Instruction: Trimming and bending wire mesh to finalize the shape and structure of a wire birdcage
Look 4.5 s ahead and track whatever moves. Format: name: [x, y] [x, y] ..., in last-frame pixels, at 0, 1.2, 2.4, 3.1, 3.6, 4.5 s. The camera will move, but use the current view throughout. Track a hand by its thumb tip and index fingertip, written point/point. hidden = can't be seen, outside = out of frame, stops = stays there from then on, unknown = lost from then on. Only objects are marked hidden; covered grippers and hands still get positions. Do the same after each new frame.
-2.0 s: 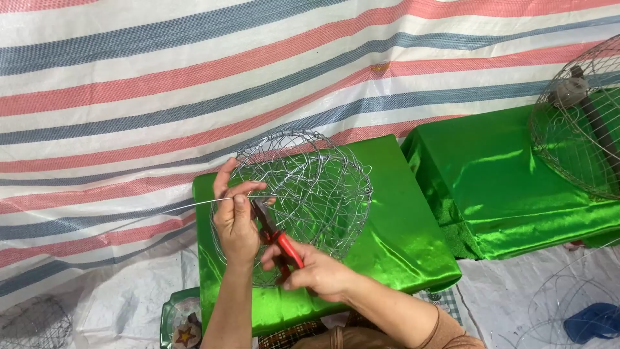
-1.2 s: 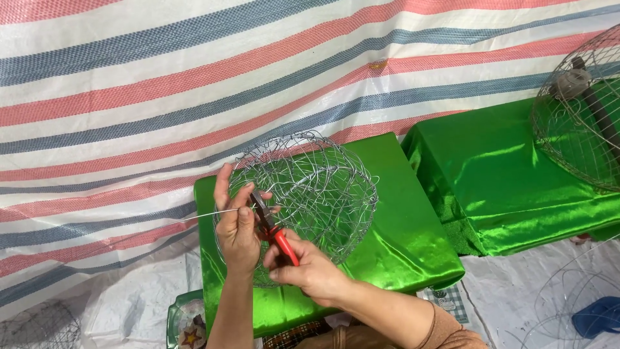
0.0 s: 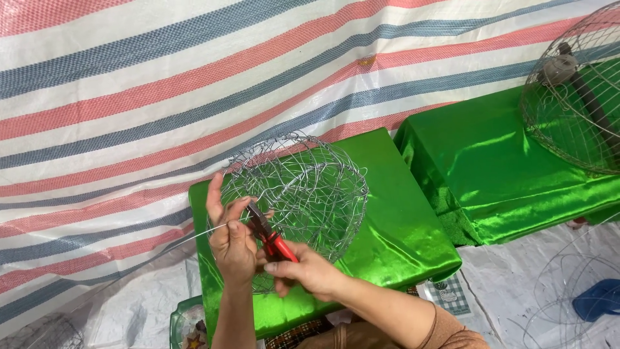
red-handled pliers: [270, 236] [293, 240] [282, 213] [293, 218] [293, 224] [294, 240]
long thin piece of wire: [189, 238] [190, 235] [206, 198] [192, 208] [181, 237] [248, 322]
left hand: [233, 220]/[247, 201] [247, 210]/[255, 192] [245, 185]/[251, 187] [219, 196]/[227, 189] [204, 281]/[214, 277] outside/[229, 346]
right hand: [267, 272]/[260, 261] [300, 271]/[293, 273] [283, 241]/[289, 245] [293, 243]/[287, 251] [301, 252]/[288, 258] [308, 268]/[296, 272]

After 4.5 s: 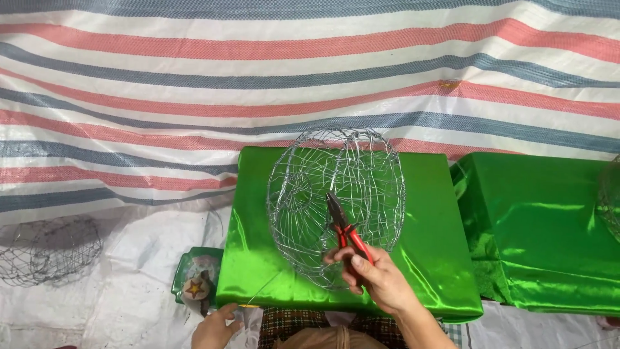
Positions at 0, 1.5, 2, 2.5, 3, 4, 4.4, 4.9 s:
red-handled pliers: [345, 231] [464, 283] [467, 271] stops
silver wire birdcage: [336, 206] [364, 197] [370, 202] [368, 200] [366, 199] [364, 199] [365, 199] [369, 201]
long thin piece of wire: [260, 290] [299, 279] stops
left hand: [240, 321]/[235, 305] [350, 179]/[363, 162] [395, 191]/[397, 164] [414, 195]/[404, 178] [413, 199]/[403, 177] [402, 197]/[390, 181] [408, 199]/[398, 185] [406, 205]/[403, 181]
right hand: [351, 261]/[336, 261] [438, 222]/[439, 219] [392, 178]/[398, 179] [414, 169]/[418, 171] [420, 169]/[424, 173] [431, 194]/[416, 177] [423, 200]/[417, 180] [429, 201]/[406, 202]

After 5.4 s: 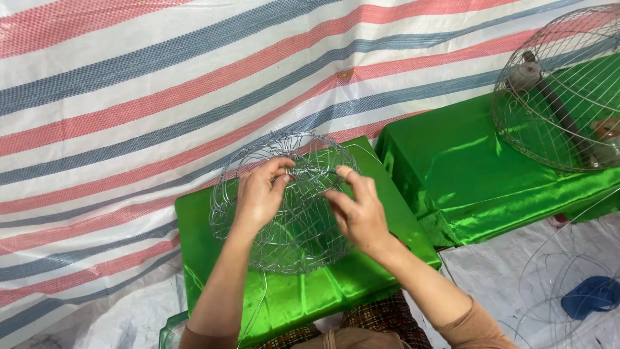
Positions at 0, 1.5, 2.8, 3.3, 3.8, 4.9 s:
red-handled pliers: hidden [377, 230] [387, 235] [360, 195] [375, 204] [352, 228]
silver wire birdcage: [289, 202] [284, 205] [285, 209] [287, 210] [290, 213] [298, 216]
left hand: [286, 183]/[295, 168] [270, 185]/[264, 172] [298, 216]/[290, 173] [296, 226]/[291, 178] [302, 238]/[301, 181] [315, 250]/[310, 190]
right hand: [335, 196]/[329, 194] [383, 230]/[388, 227] [395, 263]/[380, 247] [401, 213]/[381, 200] [429, 223]/[398, 206] [385, 249]/[362, 234]

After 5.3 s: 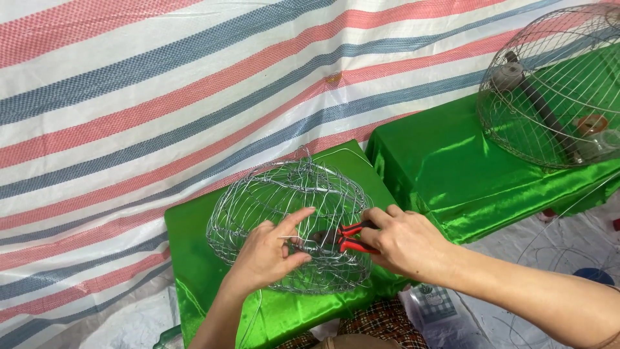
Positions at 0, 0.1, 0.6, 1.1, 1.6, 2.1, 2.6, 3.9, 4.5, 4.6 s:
red-handled pliers: [343, 238] [346, 237] [344, 235] [347, 239] [383, 223] [342, 216] [335, 223] [357, 216] [359, 224] [359, 225]
silver wire birdcage: [291, 226] [291, 226] [291, 224] [293, 226] [288, 224] [287, 227] [278, 230] [305, 222] [307, 225] [308, 226]
left hand: [309, 258]/[312, 209] [310, 257]/[316, 214] [310, 252]/[313, 209] [311, 254]/[317, 225] [308, 244]/[311, 220] [312, 255]/[318, 211] [313, 258]/[316, 205] [323, 249]/[336, 218] [334, 256]/[339, 241] [334, 259]/[340, 240]
right hand: [355, 251]/[367, 237] [357, 250]/[374, 240] [373, 253]/[372, 241] [376, 259]/[368, 248] [409, 260]/[410, 247] [376, 218]/[380, 216] [373, 222]/[372, 219] [397, 210]/[399, 206] [391, 240]/[400, 212] [395, 240]/[399, 213]

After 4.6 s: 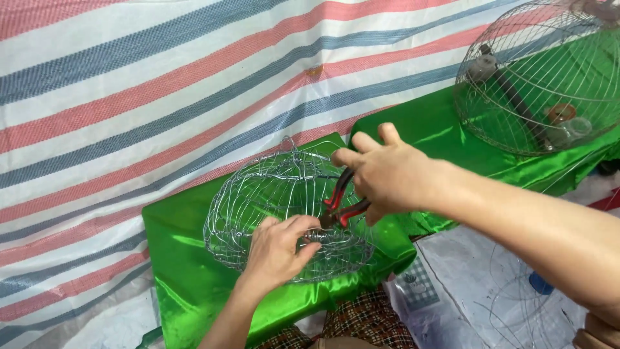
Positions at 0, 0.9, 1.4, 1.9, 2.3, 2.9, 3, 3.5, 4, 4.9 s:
red-handled pliers: [338, 210] [353, 291] [349, 275] [355, 253] [349, 248] [351, 245] [351, 244] [344, 244] [342, 246] [377, 262]
silver wire birdcage: [288, 215] [286, 216] [279, 224] [275, 226] [271, 223] [274, 223] [273, 226] [266, 226] [270, 225] [261, 223]
left hand: [315, 247]/[321, 227] [303, 242]/[308, 231] [287, 252]/[309, 216] [299, 243]/[309, 209] [302, 238]/[313, 216] [311, 235]/[320, 206] [311, 235]/[322, 209] [308, 239]/[317, 217] [311, 249]/[313, 221] [286, 231]/[276, 219]
right hand: [372, 224]/[377, 198] [366, 323]/[372, 326] [356, 310]/[373, 308] [366, 290]/[381, 290] [368, 287]/[382, 281] [358, 282]/[374, 284] [360, 280]/[373, 278] [357, 286]/[372, 283] [353, 289]/[369, 284] [396, 300]/[406, 296]

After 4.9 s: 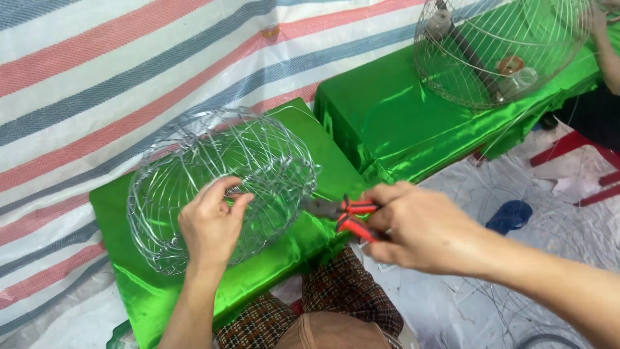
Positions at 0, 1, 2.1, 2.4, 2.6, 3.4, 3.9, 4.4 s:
red-handled pliers: [346, 214] [317, 214] [347, 224] [317, 222] [317, 222] [307, 214] [318, 221] [316, 228]
silver wire birdcage: [223, 190] [238, 194] [231, 191] [239, 191] [239, 191] [229, 191] [234, 185] [238, 182]
left hand: [251, 196]/[239, 184] [284, 215]/[277, 193] [265, 214]/[256, 202] [279, 222]/[274, 209] [275, 219]/[268, 189] [284, 223]/[276, 188] [289, 222]/[285, 211] [286, 217]/[276, 200]
right hand: [367, 248]/[377, 243] [336, 244]/[349, 242] [371, 246]/[385, 249] [334, 256]/[357, 251] [330, 253]/[351, 255] [326, 244]/[338, 236] [346, 247]/[364, 241] [330, 259]/[348, 264]

